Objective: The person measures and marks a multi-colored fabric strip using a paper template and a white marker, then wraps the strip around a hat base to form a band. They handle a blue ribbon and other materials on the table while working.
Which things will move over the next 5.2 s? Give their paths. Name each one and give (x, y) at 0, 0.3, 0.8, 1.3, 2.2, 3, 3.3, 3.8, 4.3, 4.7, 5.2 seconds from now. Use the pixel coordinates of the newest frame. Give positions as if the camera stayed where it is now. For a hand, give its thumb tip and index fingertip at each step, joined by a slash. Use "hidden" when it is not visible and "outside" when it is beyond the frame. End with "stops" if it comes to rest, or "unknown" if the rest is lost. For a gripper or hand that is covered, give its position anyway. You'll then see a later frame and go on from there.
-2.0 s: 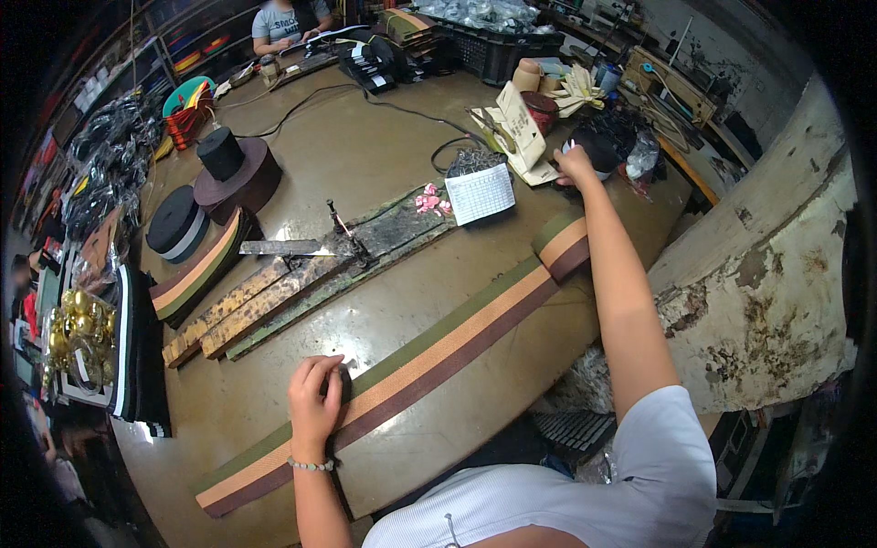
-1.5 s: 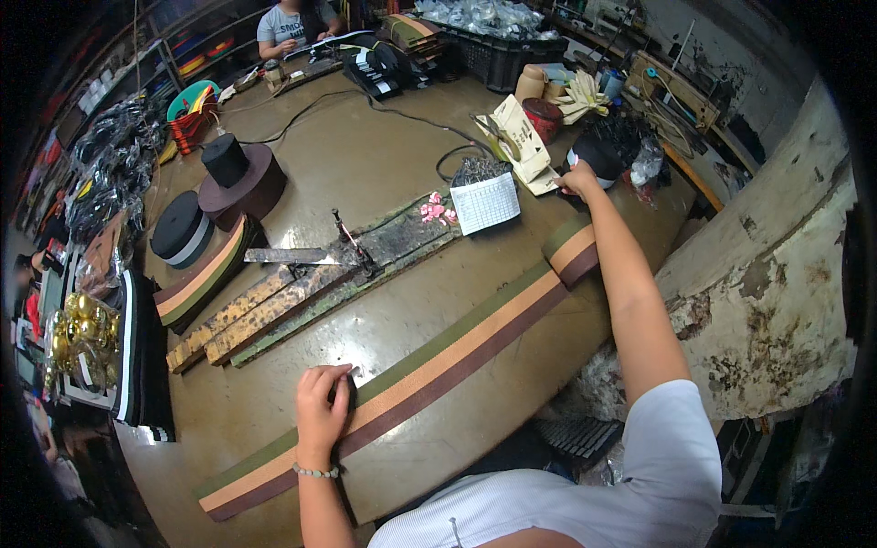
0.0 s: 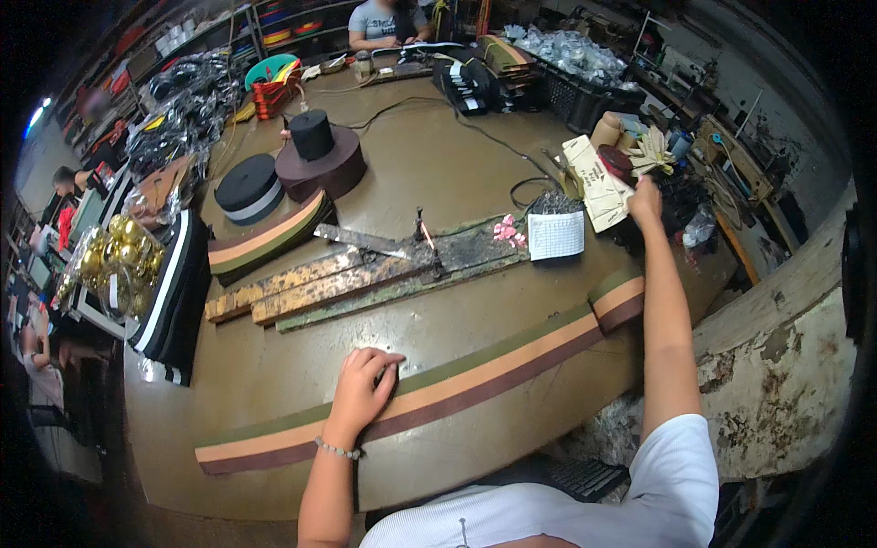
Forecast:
cream and yellow notched paper template: (603, 192) (681, 178) (390, 429) (388, 416) (403, 402) (433, 398) (448, 394) (454, 394) (473, 381) (444, 389) (424, 396)
green, tan and brown striped fabric strip with roll: (436, 388) (436, 388) (436, 388) (483, 373) (490, 366) (524, 348) (550, 343) (563, 339) (582, 333) (586, 336) (572, 345)
white marker pen: hidden hidden (505, 351) (535, 319) (532, 339) (499, 371) (520, 361) (530, 359) (552, 348) (546, 350) (538, 348)
left hand: (392, 369)/(398, 361) (393, 366)/(398, 345) (430, 443)/(419, 392) (407, 440)/(408, 407) (416, 427)/(417, 395) (333, 446)/(310, 415) (315, 443)/(294, 423) (337, 437)/(317, 424) (374, 431)/(342, 417) (361, 430)/(339, 412) (375, 431)/(360, 411)
right hand: (636, 192)/(639, 184) (733, 183)/(733, 181) (483, 346)/(487, 346) (515, 334)/(538, 322) (518, 354)/(535, 350) (484, 411)/(499, 376) (507, 400)/(513, 361) (516, 394)/(511, 341) (532, 385)/(532, 332) (529, 385)/(523, 334) (520, 385)/(521, 346)

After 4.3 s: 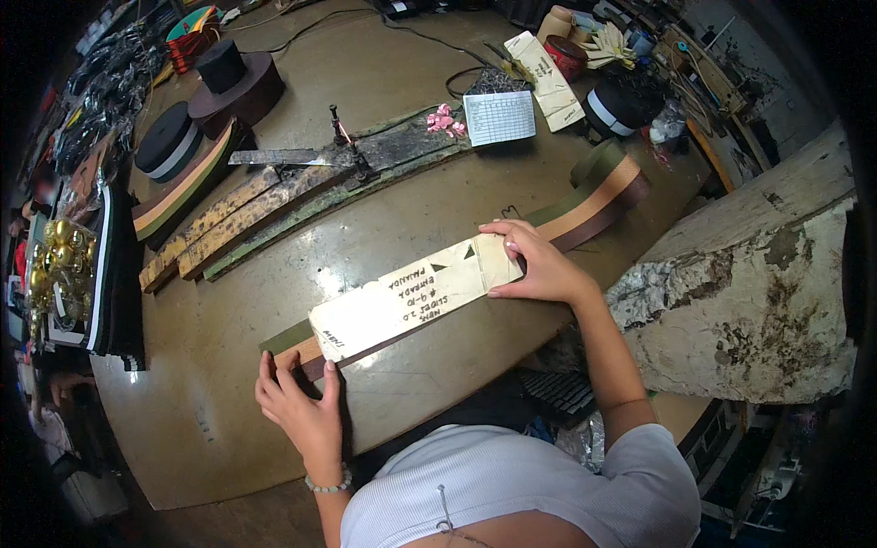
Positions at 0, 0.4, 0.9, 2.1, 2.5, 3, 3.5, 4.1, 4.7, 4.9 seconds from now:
cream and yellow notched paper template: (415, 295) (403, 296) (385, 305) (405, 297) (395, 298) (378, 303) (360, 314) stops
green, tan and brown striped fabric strip with roll: (545, 230) (519, 249) (501, 261) (559, 232) (532, 241) (525, 248) (515, 253) (538, 245) stops
white marker pen: (511, 248) (504, 251) (495, 249) (529, 258) (500, 247) (500, 252) (476, 257) (454, 272) hidden hidden
left hand: (324, 370)/(288, 360) (309, 372)/(282, 356) (324, 370)/(303, 350) (415, 335)/(414, 291) (320, 356)/(294, 336) (307, 361)/(278, 352) (291, 379)/(286, 364) (277, 391)/(272, 376) (295, 382)/(291, 367) (292, 381)/(288, 365)
right hand: (493, 293)/(485, 231) (489, 293)/(474, 234) (480, 295)/(474, 248) (485, 297)/(505, 257) (488, 297)/(473, 231) (483, 295)/(474, 238) (462, 304)/(442, 242) (438, 317)/(452, 279) (471, 296)/(454, 235) (469, 298)/(449, 236)

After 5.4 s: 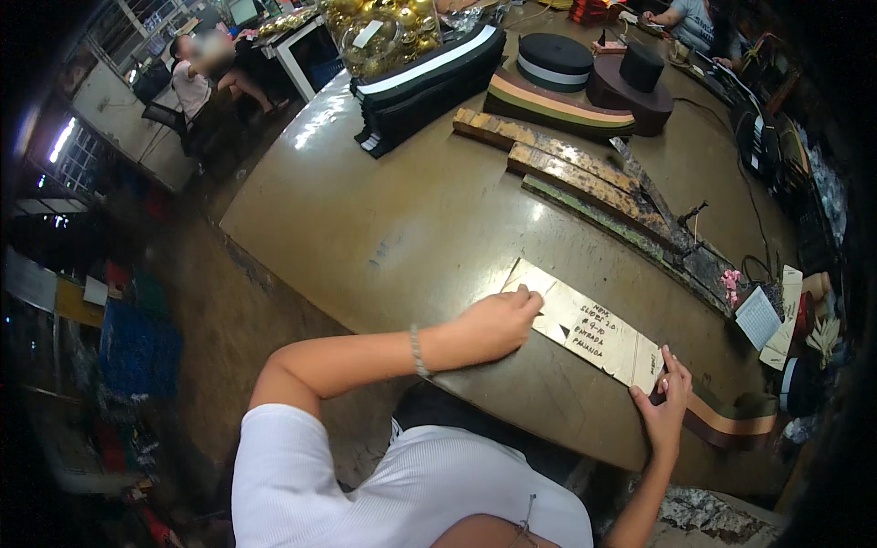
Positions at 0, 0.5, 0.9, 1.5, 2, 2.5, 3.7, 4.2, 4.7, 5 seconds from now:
white marker pen: hidden hidden (688, 388) (593, 346) (572, 337) (558, 321) (616, 388) (634, 390) (657, 384) (667, 368)
left hand: (525, 330)/(533, 310) (573, 374)/(597, 339) (575, 386)/(595, 339) (567, 386)/(584, 344) (563, 389)/(577, 344) (568, 392)/(578, 334) (559, 382)/(582, 343) (558, 383)/(578, 340) (614, 383)/(639, 364) (616, 388)/(643, 367)
right hand: (634, 397)/(666, 353) (635, 395)/(669, 350) (695, 377)/(693, 355) (594, 355)/(592, 341) (572, 348)/(577, 343) (554, 321)/(559, 321) (611, 383)/(613, 383) (622, 378)/(621, 384) (647, 368)/(644, 372) (662, 365)/(664, 365)

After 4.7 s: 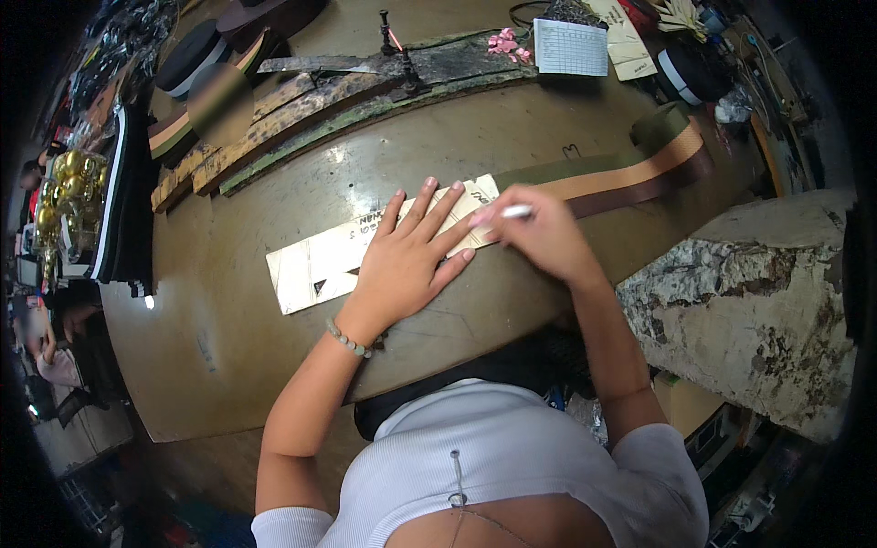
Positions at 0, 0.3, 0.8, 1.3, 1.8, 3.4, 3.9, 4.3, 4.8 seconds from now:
cream and yellow notched paper template: (384, 244) (391, 242) (389, 237) (704, 181) (465, 207) (393, 245) (377, 253) stops
green, tan and brown striped fabric strip with roll: (573, 185) (573, 185) (573, 185) (573, 185) (436, 230) (276, 307) stops
white marker pen: (513, 212) (513, 184) (622, 212) (599, 219) (562, 229) (535, 175) (471, 239) (418, 294) (416, 291)
left hand: (468, 254)/(476, 212) (474, 255)/(483, 211) (484, 252)/(482, 198) (585, 262)/(513, 114) (426, 230)/(405, 221) (323, 319)/(311, 288) stops
right hand: (483, 211)/(488, 215) (504, 188)/(508, 185) (634, 209)/(606, 227) (650, 216)/(642, 165) (474, 260)/(524, 210) (510, 234)/(504, 172) (522, 224)/(501, 229) (402, 291)/(409, 289) (391, 293)/(411, 293)

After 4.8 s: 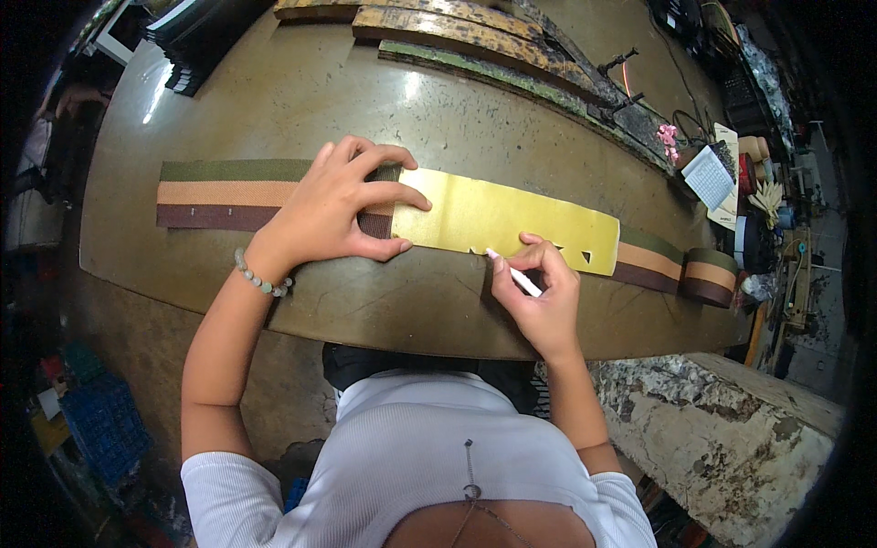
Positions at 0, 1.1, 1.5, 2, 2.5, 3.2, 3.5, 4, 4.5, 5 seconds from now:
cream and yellow notched paper template: (507, 221) (507, 223) (505, 220) (510, 223) (509, 220) (628, 291) (696, 344) (570, 274) (510, 211) (585, 215)
green, tan and brown striped fabric strip with roll: (380, 200) (380, 200) (380, 200) (380, 200) (380, 200) (380, 200) (479, 216) (561, 228) (323, 187) (418, 206)
white marker pen: (517, 275) (605, 261) (585, 277) (619, 241) (660, 304) (633, 275) (615, 258) (572, 219) (511, 160) (605, 170)
left hand: (393, 243)/(416, 208) (482, 233)/(538, 216) (532, 259)/(549, 220) (542, 267)/(565, 229) (537, 266)/(565, 231) (607, 300)/(628, 286) (591, 268)/(601, 200) (514, 253)/(510, 230) (347, 168)/(311, 163) (351, 172)/(311, 167)
right hand: (491, 263)/(509, 274) (586, 247)/(596, 265) (579, 259)/(593, 274) (613, 224)/(619, 241) (665, 295)/(652, 298) (608, 295)/(591, 270) (697, 343)/(682, 322) (517, 257)/(559, 260) (485, 194)/(505, 194) (581, 193)/(598, 205)

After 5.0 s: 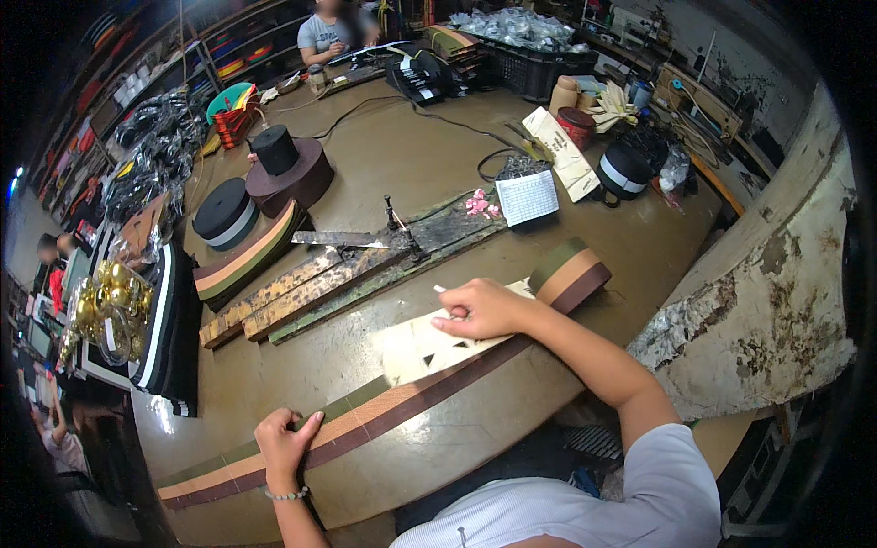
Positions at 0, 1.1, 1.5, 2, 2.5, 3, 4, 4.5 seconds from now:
cream and yellow notched paper template: (459, 333) (663, 207) (481, 325) (429, 370) (431, 371) (433, 372) (434, 370) (436, 364)
green, tan and brown striped fabric strip with roll: (391, 399) (411, 381) (345, 415) stops
white marker pen: (444, 293) (474, 292) (486, 292) (528, 297) (539, 320) (548, 320) (550, 325) (564, 331)
left hand: (316, 417)/(292, 427) (308, 417)/(288, 413) outside/(323, 542) (394, 460)/(381, 430) (374, 436)/(369, 420) (371, 444)/(372, 424) (465, 417)/(439, 380) (474, 415)/(446, 376)
right hand: (439, 326)/(464, 315) (662, 178)/(657, 191) (472, 315)/(492, 305) (505, 334)/(500, 303) (526, 347)/(518, 334) (531, 346)/(524, 334) (531, 352)/(525, 329) (571, 318)/(542, 325)

